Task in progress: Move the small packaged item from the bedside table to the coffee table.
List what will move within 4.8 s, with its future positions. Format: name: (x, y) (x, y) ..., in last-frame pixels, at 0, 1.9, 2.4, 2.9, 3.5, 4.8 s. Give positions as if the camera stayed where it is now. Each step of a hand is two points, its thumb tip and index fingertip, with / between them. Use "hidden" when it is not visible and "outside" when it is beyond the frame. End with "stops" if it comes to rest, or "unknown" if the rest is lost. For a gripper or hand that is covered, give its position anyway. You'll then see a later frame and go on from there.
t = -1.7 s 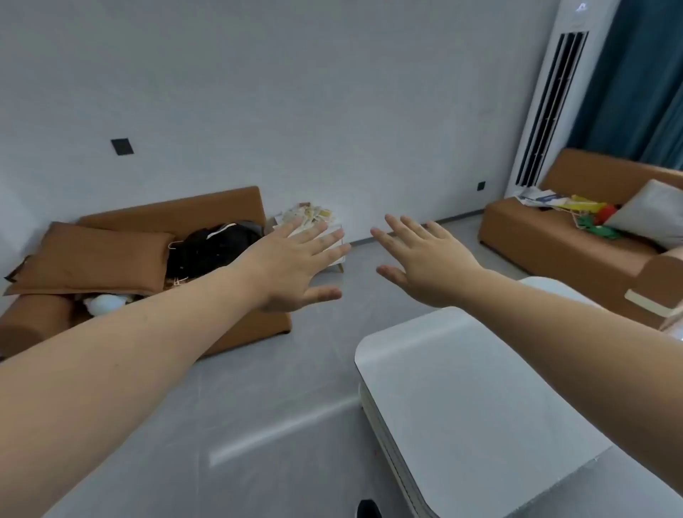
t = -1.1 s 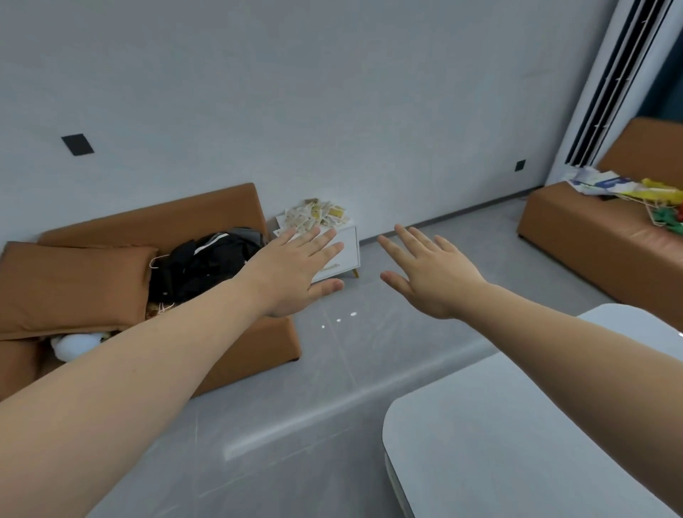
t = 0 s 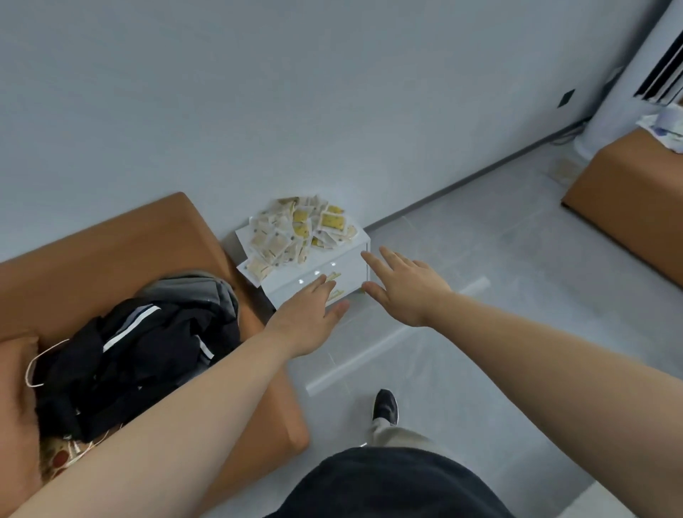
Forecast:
bunch of beige snack packets: (257, 268) (267, 248) (268, 247) (268, 246) (276, 227) (281, 211)
bunch of yellow snack packets: (335, 222) (331, 217) (333, 221) (330, 219) (329, 218) (331, 208)
left hand: (348, 299)/(334, 275) (277, 238)/(249, 261) unknown
right hand: (365, 281)/(365, 247) (318, 208)/(337, 226) (321, 217)/(338, 226) (324, 217)/(332, 217) (320, 216)/(329, 218) (320, 206)/(326, 210)

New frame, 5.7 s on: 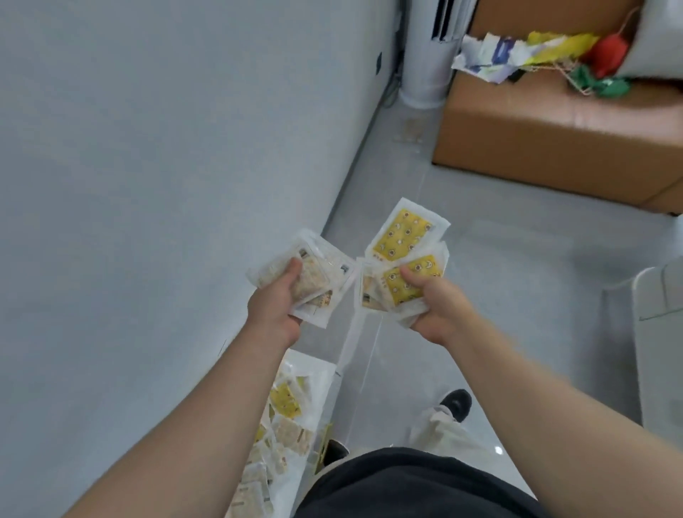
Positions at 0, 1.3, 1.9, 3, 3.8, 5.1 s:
bunch of beige snack packets: (307, 278) outside outside outside outside hidden
bunch of yellow snack packets: (403, 262) outside outside outside outside hidden
left hand: (306, 262)/(302, 266) outside outside outside outside outside
right hand: (394, 273)/(393, 271) outside outside outside outside (652, 138)/(666, 143)

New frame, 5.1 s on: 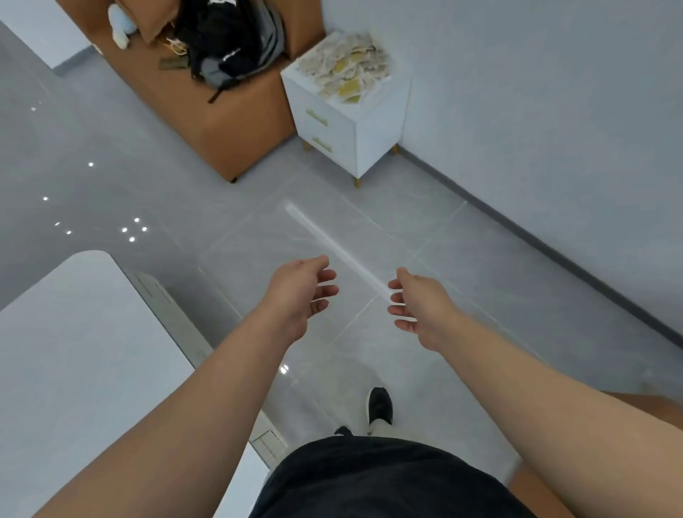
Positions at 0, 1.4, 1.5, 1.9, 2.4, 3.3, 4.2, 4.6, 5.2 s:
bunch of yellow snack packets: hidden (310, 61) (310, 61) (310, 61) (308, 58) (314, 61) outside outside (390, 29)
bunch of yellow and beige snack packets: hidden (354, 84) (354, 84) (354, 84) (353, 82) (356, 70) outside outside (347, 78)
left hand: (325, 260)/(327, 265) (334, 29)/(329, 32) (332, 31)/(323, 37) (328, 62)/(322, 47) (325, 74)/(325, 52) (313, 58)/(323, 58) outside outside (392, 35)/(393, 37)
right hand: (400, 272)/(389, 288) (365, 30)/(369, 49) (359, 32)/(366, 55) (353, 63)/(361, 83) (351, 78)/(364, 97) (352, 75)/(357, 77) (363, 6)/(370, 14) outside/(397, 1) (348, 83)/(350, 102)

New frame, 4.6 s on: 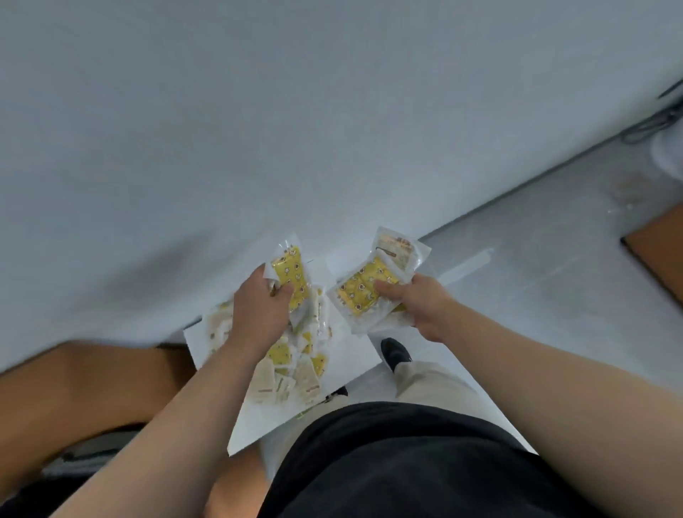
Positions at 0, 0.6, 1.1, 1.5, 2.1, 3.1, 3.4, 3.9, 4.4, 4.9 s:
bunch of yellow snack packets: (289, 280) (600, 363) outside outside outside outside outside outside outside outside
bunch of yellow and beige snack packets: (378, 282) (647, 470) outside outside outside outside outside outside outside outside
left hand: (289, 282)/(285, 282) (616, 371)/(614, 369) outside outside outside outside outside outside outside outside
right hand: (372, 287)/(378, 282) (645, 473)/(643, 467) outside outside outside outside outside outside outside outside

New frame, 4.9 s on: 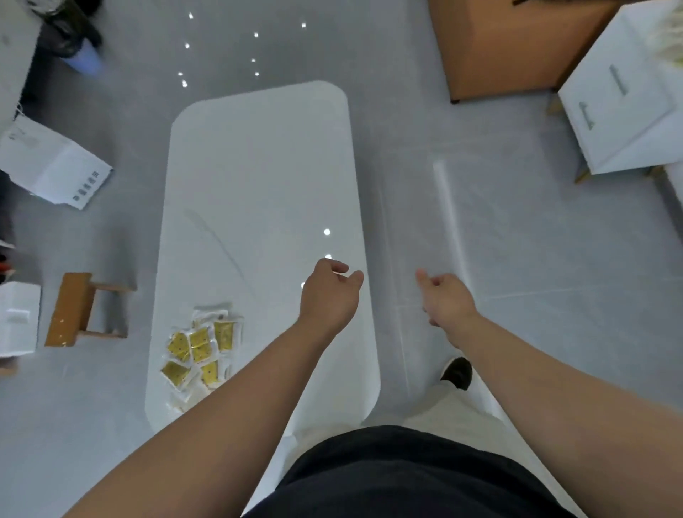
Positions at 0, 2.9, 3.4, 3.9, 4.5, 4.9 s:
left hand: (357, 270)/(347, 268) outside/(673, 39) outside outside/(673, 43) outside outside

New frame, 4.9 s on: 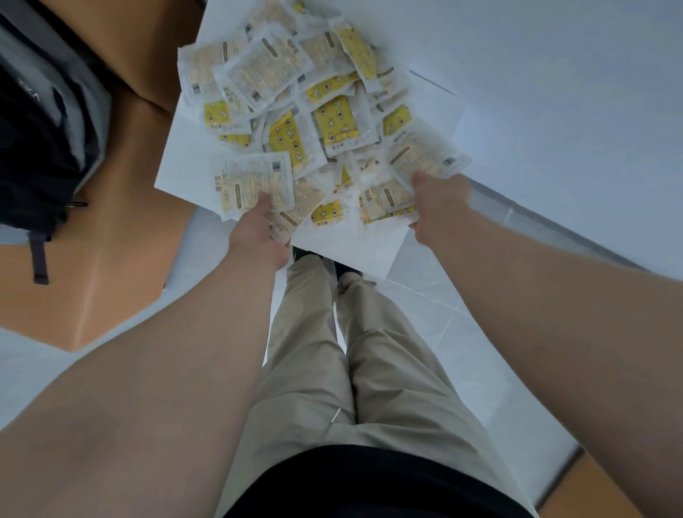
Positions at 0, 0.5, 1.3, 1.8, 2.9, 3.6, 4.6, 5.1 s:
bunch of beige snack packets: (263, 189) (262, 201) (652, 218) outside outside outside outside outside
bunch of beige and yellow snack packets: (411, 176) (443, 219) outside outside outside outside outside outside
left hand: (276, 190)/(272, 198) (268, 205)/(261, 200) (582, 206)/(557, 204) outside outside outside outside outside
right hand: (414, 174)/(424, 174) (441, 201)/(451, 201) (655, 381)/(668, 387) outside outside outside outside outside

